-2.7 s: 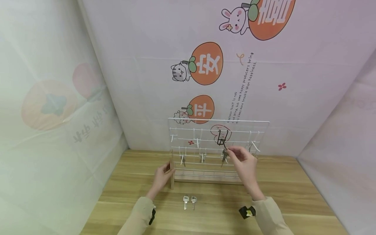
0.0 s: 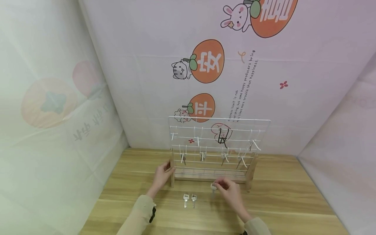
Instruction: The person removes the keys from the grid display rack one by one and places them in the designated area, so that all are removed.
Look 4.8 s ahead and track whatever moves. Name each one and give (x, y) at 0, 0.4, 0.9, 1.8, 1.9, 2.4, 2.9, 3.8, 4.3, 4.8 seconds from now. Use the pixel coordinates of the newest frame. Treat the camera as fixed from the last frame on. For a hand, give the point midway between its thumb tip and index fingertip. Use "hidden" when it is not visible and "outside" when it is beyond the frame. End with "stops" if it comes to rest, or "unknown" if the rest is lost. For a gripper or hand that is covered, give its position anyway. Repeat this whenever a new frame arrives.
silver key: (213, 188) (210, 193) (207, 198) (203, 200) stops
right hand: (218, 184) (215, 188) (212, 192) (207, 194) stops

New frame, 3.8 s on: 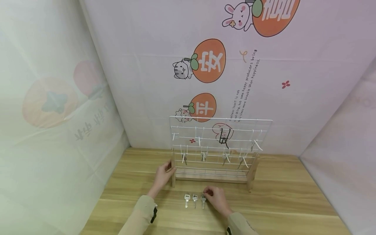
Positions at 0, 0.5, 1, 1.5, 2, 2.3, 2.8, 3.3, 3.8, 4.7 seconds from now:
right hand: (207, 194) (207, 194) (207, 195) (207, 195) (213, 189) (217, 184) (226, 176) (239, 167) (254, 158) (260, 145)

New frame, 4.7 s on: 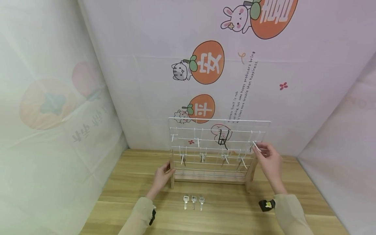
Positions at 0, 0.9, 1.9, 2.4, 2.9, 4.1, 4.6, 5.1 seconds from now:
silver key: (251, 148) (249, 149) (250, 149) (251, 152) (252, 155) (252, 159) (245, 170) (233, 177)
right hand: (258, 146) (256, 145) (257, 145) (259, 149) (261, 152) (261, 158) (252, 166) (241, 174)

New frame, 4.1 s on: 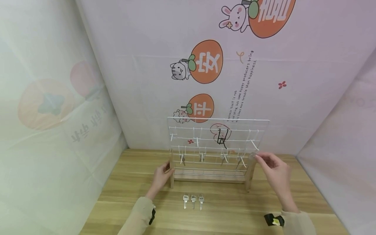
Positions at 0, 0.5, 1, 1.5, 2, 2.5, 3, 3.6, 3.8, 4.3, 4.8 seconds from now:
silver key: (251, 158) (244, 169) (233, 176) (226, 184) (223, 192) (219, 198) (215, 200) (212, 200) stops
right hand: (260, 157) (251, 165) (240, 173) (233, 181) (228, 189) (224, 194) (221, 195) (217, 195) (215, 195) stops

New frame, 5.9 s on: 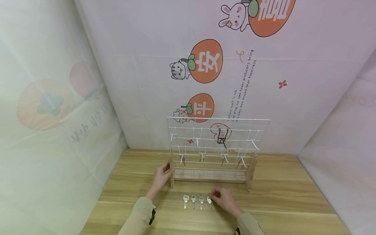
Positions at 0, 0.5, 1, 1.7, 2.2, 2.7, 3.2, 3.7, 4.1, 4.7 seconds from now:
right hand: (214, 197) (216, 195) (214, 191) (205, 178) (197, 171) (192, 167) (189, 162) (187, 159) stops

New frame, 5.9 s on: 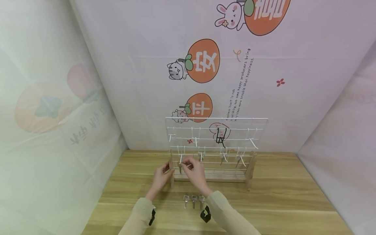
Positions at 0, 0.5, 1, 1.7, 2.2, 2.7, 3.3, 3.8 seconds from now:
silver key: (180, 168) (180, 169) (182, 172) (193, 180) (204, 187) (213, 193) (217, 198) (217, 198)
right hand: (185, 164) (185, 167) (188, 170) (199, 178) (210, 184) (219, 190) (223, 194) (223, 195)

